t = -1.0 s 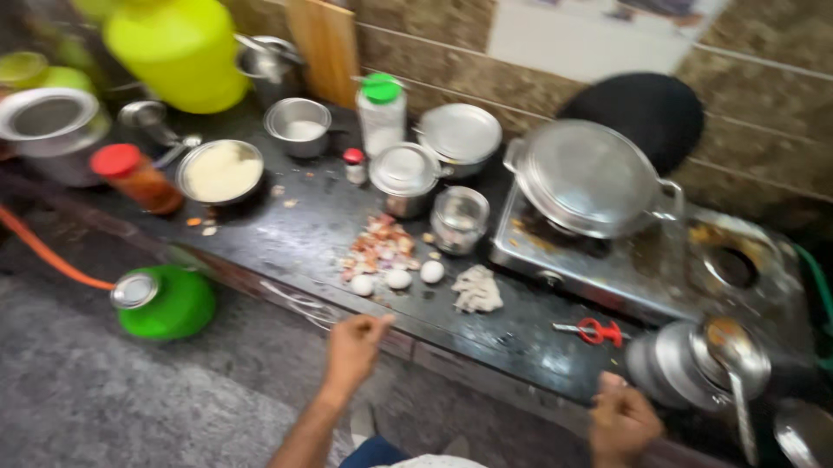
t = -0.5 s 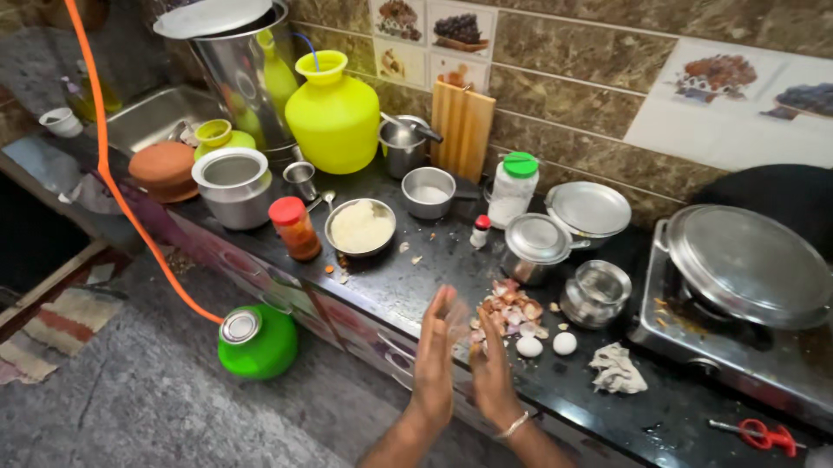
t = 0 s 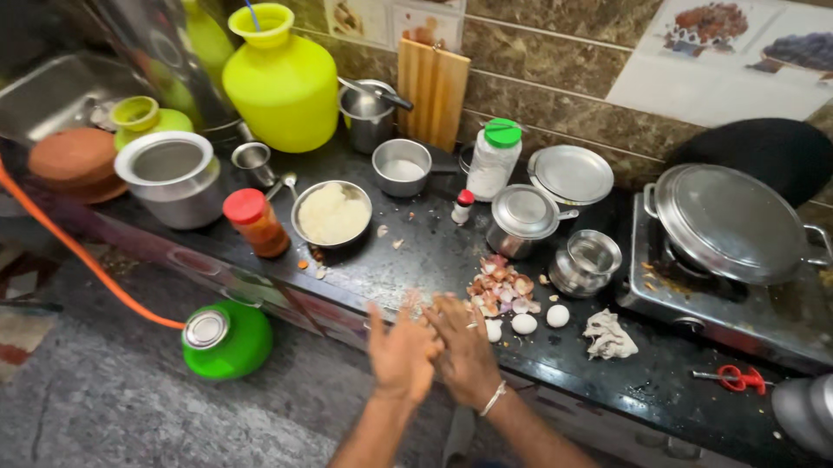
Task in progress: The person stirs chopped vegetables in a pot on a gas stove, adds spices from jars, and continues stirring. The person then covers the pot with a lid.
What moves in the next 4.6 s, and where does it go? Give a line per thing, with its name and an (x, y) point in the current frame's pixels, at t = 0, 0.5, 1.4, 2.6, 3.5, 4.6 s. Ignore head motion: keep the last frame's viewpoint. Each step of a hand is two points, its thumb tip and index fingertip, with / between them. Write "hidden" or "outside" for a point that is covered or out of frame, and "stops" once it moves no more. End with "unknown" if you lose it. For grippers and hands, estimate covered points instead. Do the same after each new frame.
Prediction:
left hand: (377, 310)/(434, 290) (422, 291)/(432, 291) (353, 295)/(354, 287) (306, 260)/(324, 230) (338, 253)/(383, 261) (336, 253)/(384, 266)
right hand: (427, 353)/(433, 314) (513, 307)/(515, 297) (321, 329)/(317, 311) (366, 256)/(350, 250) (259, 292)/(281, 252) (264, 290)/(285, 254)

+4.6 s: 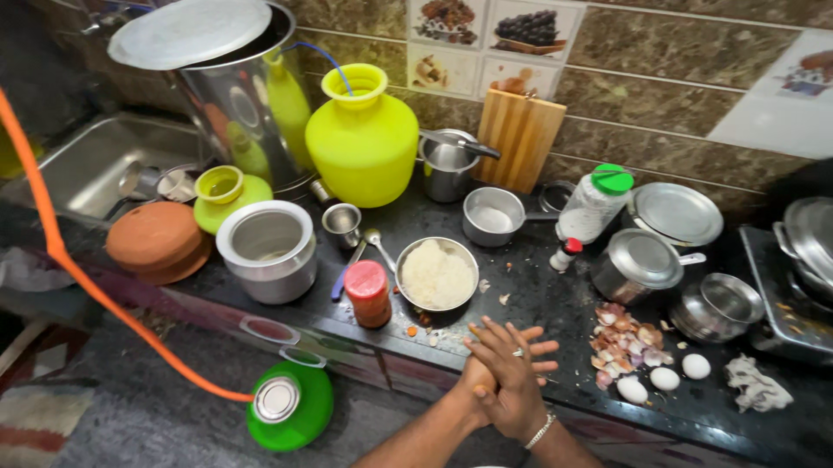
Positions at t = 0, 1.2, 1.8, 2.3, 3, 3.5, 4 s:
red-lidded spice jar: (368, 294) (374, 282) (401, 194) (404, 202) stops
left hand: (487, 323)/(539, 332) (393, 270)/(360, 242) (429, 190)/(398, 159) (481, 256)/(485, 258) (435, 342)/(447, 331) (407, 406)/(429, 405) (409, 387)/(400, 410)
right hand: (477, 388)/(467, 338) (519, 369)/(518, 366) (569, 348)/(560, 347) (547, 292)/(543, 272) (438, 383)/(419, 353) (402, 435)/(402, 410) (513, 429)/(527, 443)

